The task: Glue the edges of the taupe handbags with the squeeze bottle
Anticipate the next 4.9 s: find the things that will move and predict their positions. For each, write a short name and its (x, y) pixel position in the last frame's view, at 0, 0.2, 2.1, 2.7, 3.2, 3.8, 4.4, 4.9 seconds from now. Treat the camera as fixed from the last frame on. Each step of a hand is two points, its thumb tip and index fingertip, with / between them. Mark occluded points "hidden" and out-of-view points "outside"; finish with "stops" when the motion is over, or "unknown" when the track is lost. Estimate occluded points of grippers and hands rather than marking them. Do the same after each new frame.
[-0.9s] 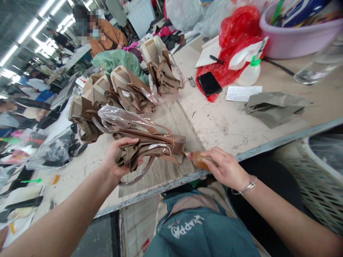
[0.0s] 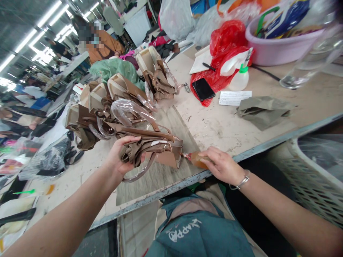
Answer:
taupe handbag with plastic-wrapped handles: (150, 146) (151, 143) (155, 139) (157, 139) stops
amber glue squeeze bottle: (198, 159) (198, 156) (197, 152) (199, 145) (198, 152) (202, 145) stops
left hand: (140, 141)/(140, 139) (140, 140)/(139, 138) (147, 132)/(147, 132) (148, 130)/(148, 131) (148, 130)/(149, 130) (149, 129)/(150, 129) stops
right hand: (204, 160)/(199, 158) (204, 158)/(199, 155) (204, 157)/(196, 156) (207, 157)/(196, 155) (205, 160)/(194, 157) (210, 155)/(198, 150) (212, 153)/(201, 149) (212, 153)/(201, 150)

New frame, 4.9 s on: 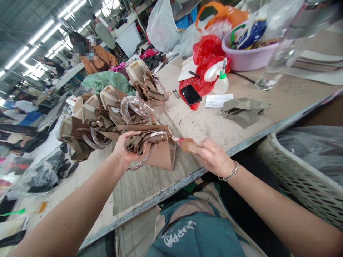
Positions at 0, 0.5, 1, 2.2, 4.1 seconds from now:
left hand: (140, 135)/(141, 134) (139, 135)/(140, 134) (138, 137)/(137, 136) (137, 136)/(133, 138) (137, 135)/(139, 135)

